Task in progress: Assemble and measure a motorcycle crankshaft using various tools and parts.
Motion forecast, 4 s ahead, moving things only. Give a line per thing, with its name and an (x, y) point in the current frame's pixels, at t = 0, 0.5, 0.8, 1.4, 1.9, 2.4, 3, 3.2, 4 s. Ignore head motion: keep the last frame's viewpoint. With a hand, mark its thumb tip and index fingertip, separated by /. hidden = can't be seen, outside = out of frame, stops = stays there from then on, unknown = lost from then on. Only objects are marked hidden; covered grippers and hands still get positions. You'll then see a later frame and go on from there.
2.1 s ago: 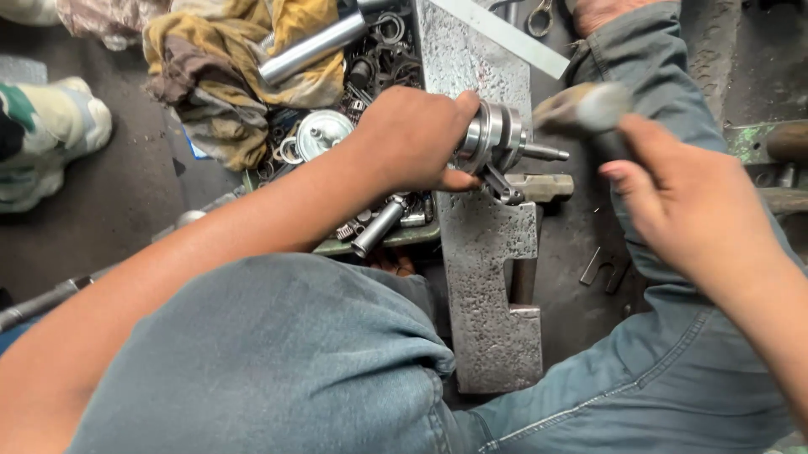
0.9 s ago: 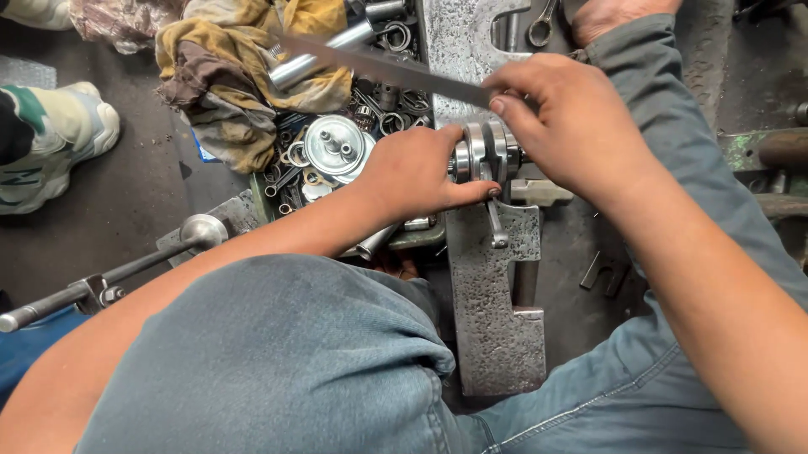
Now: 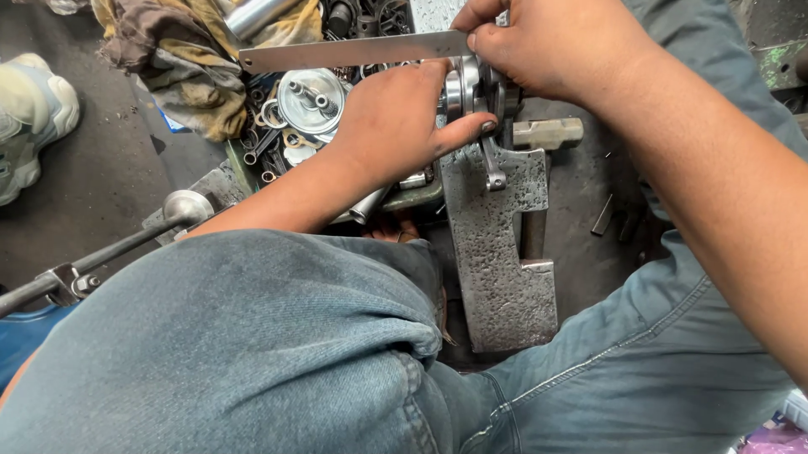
steel crankshaft with connecting rod: (477, 91) (487, 94) (484, 112) (487, 112) (489, 112) (489, 121) (491, 127) (489, 118) (493, 110)
brass-headed hammer: hidden hidden hidden hidden hidden (558, 126) (715, 54) (532, 134) (535, 18)
flat steel straightedge blade: (366, 52) (435, 0) (379, 64) (372, 69) hidden hidden hidden hidden hidden
left hand: (487, 124)/(438, 78) (483, 144)/(450, 62) (492, 163)/(439, 93) (495, 160)/(439, 101) (485, 167)/(454, 77) (490, 178)/(447, 101) (474, 183)/(458, 98) (474, 182)/(457, 98) (471, 155)/(470, 106)
right hand: (482, 36)/(468, 22) (508, 22)/(513, 12) (493, 52)/(486, 34) (483, 57)/(473, 44) outside (516, 131)/(525, 122) (690, 90)/(671, 87) (571, 153)/(576, 120) (501, 162)/(492, 151)

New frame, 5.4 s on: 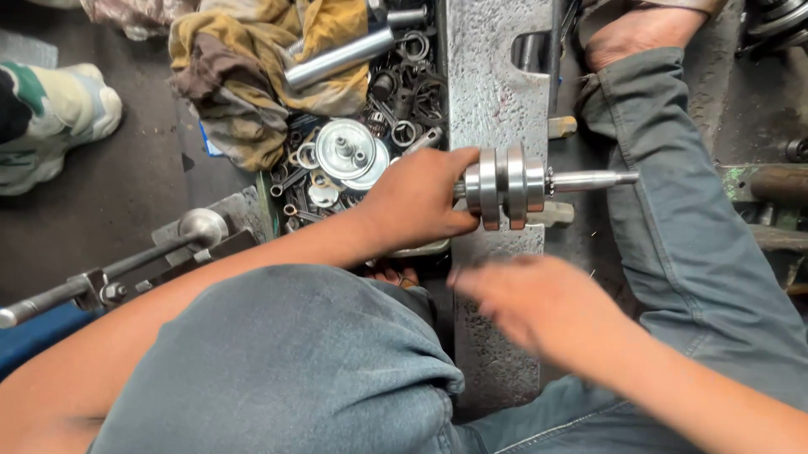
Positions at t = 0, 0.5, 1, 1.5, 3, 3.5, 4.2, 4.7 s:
steel crankshaft with connecting rod: (502, 188) (515, 201) (520, 196) (528, 191) (551, 143) outside outside outside
left hand: (474, 222)/(479, 177) (473, 211)/(486, 169) (476, 188)/(488, 157) (482, 177)/(494, 146) (472, 124)/(495, 73) unknown
right hand: (501, 308)/(474, 280) (520, 286)/(489, 249) (564, 207)/(528, 156) (604, 173)/(575, 158) (705, 127)/(674, 85) outside/(782, 263) outside/(653, 390) (724, 268)/(717, 245)

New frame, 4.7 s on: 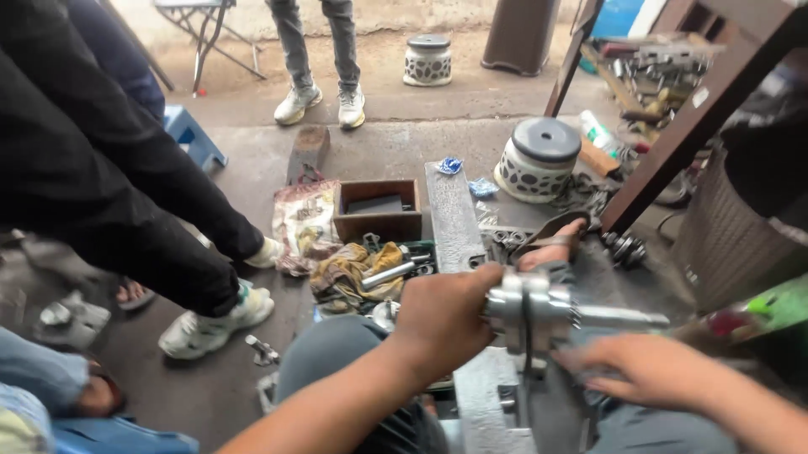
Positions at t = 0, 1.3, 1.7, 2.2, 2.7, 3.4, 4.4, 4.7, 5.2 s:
steel crankshaft with connecting rod: (528, 311) (538, 339) (544, 318) (546, 329) (537, 321) (537, 328) (539, 335) (536, 344) (546, 354)
left hand: (497, 313)/(502, 282) (497, 328)/(501, 300) (500, 315)/(503, 295) (501, 313)/(510, 289) (518, 312)/(533, 254) (496, 316)/(498, 297) (505, 324)/(502, 301) (501, 325)/(508, 298) (505, 339)/(507, 319)
right hand: (613, 402)/(610, 393) (574, 313)/(524, 296) (596, 352)/(544, 330) (588, 325)/(548, 303) (556, 431)/(509, 407) (559, 317)/(534, 292) (618, 430)/(523, 400) (672, 439)/(622, 419) (603, 318)/(560, 290)

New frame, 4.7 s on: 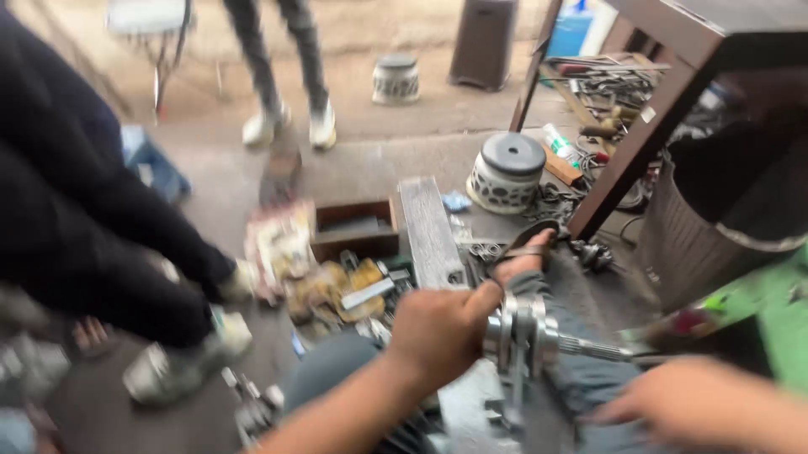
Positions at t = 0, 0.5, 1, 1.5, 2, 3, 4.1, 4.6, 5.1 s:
steel crankshaft with connecting rod: (521, 335) (531, 345) (532, 354) (522, 344) (522, 356) (527, 369) (470, 401) (415, 417) outside
surface gauge with round base and pointer: (250, 397) (250, 397) (250, 397) (250, 397) (250, 397) (250, 397) (250, 397) (250, 397) (282, 383)
left hand: (488, 319)/(494, 293) (492, 333)/(493, 314) (496, 327)/(499, 315) (484, 325)/(489, 311) (491, 334)/(495, 321) (494, 346)/(496, 333) outside outside (290, 372)/(283, 380)
right hand: (647, 419)/(601, 404) (581, 308)/(541, 284) (547, 393)/(528, 375) outside/(496, 453) (578, 347)/(558, 347) (585, 349)/(552, 315) (473, 369)/(451, 380) (427, 386)/(403, 427) (359, 444)/outside

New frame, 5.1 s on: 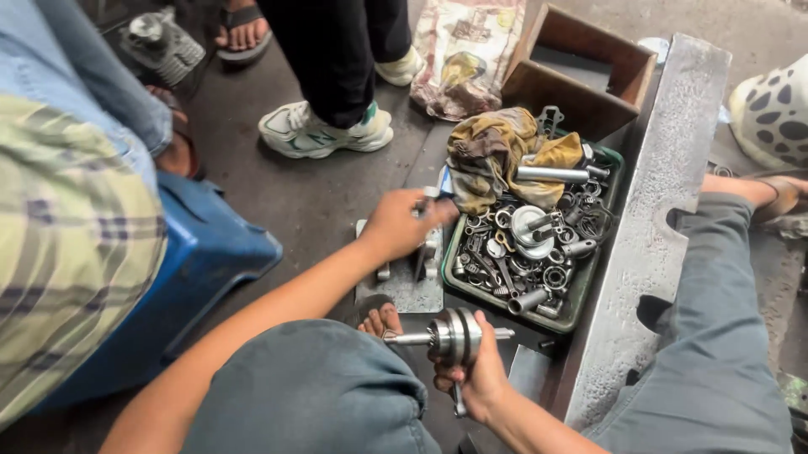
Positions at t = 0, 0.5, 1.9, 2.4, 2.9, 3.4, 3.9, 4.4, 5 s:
steel crankshaft with connecting rod: (454, 338) (399, 281) (417, 253) stops
surface gauge with round base and pointer: (427, 214) (305, 181) (309, 192) stops
small steel bearing: hidden hidden hidden (522, 249) (450, 249) (445, 250) (443, 257) (440, 256) (437, 253)
left hand: (446, 212)/(428, 212) (294, 153)/(304, 172) (356, 249)/(374, 258) (357, 252)/(375, 263) (356, 256)/(376, 269) (356, 255)/(373, 269) (357, 255)/(368, 271) (360, 266)/(371, 264) (398, 283)/(389, 239)
right hand: (481, 313)/(442, 343) (429, 262)/(378, 299) (524, 252)/(523, 246) (518, 256)/(528, 254) (445, 271)/(446, 236) (450, 268)/(442, 234) (458, 253)/(462, 264) (462, 245)/(472, 268) (475, 199)/(486, 182)

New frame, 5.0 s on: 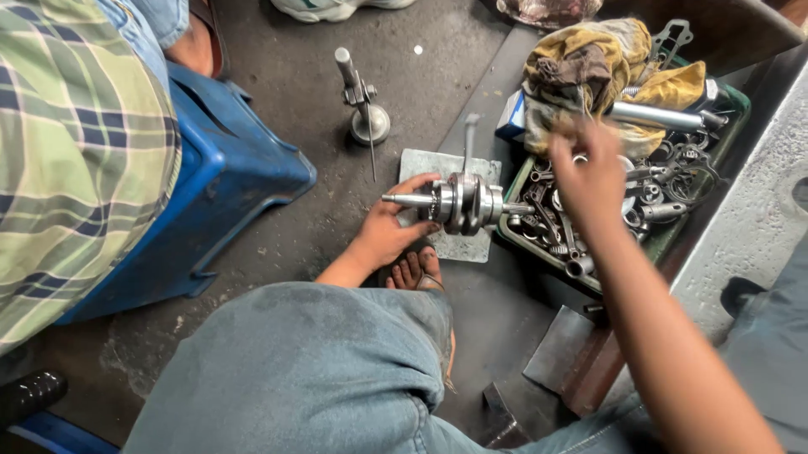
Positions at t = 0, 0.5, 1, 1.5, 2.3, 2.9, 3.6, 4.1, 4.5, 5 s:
steel crankshaft with connecting rod: (465, 204) (458, 217) (458, 217) (460, 217) (458, 219) (463, 218) (467, 223) (470, 222) (475, 217) (476, 213)
surface gauge with round base and pointer: (361, 98) (361, 98) (361, 98) (361, 98) (361, 98) (361, 98) (365, 126) (371, 135) (372, 128) (372, 128)
stained yellow rag: (600, 86) (652, 174) (471, 312) (435, 283) stops
small steel bearing: (495, 204) (487, 219) (487, 219) (492, 218) (490, 222) (493, 219) (495, 222) (500, 222) (506, 218) (505, 214)
left hand: (440, 230)/(439, 179) (417, 266)/(423, 275) (440, 296)/(456, 287) (354, 211)/(350, 211) (411, 243)/(409, 247) (376, 223)/(377, 223) (372, 172)/(373, 131) (378, 172)/(374, 147) (400, 190)/(417, 189) (421, 186)/(436, 189)
right hand: (550, 144)/(568, 125) (690, 228)/(709, 217) (462, 314)/(465, 281) (537, 219)/(523, 219) (519, 214)/(515, 224) (525, 221)/(520, 231) (527, 215)/(517, 225) (530, 227)/(525, 233) (528, 229)/(522, 220) (527, 225)/(521, 217)

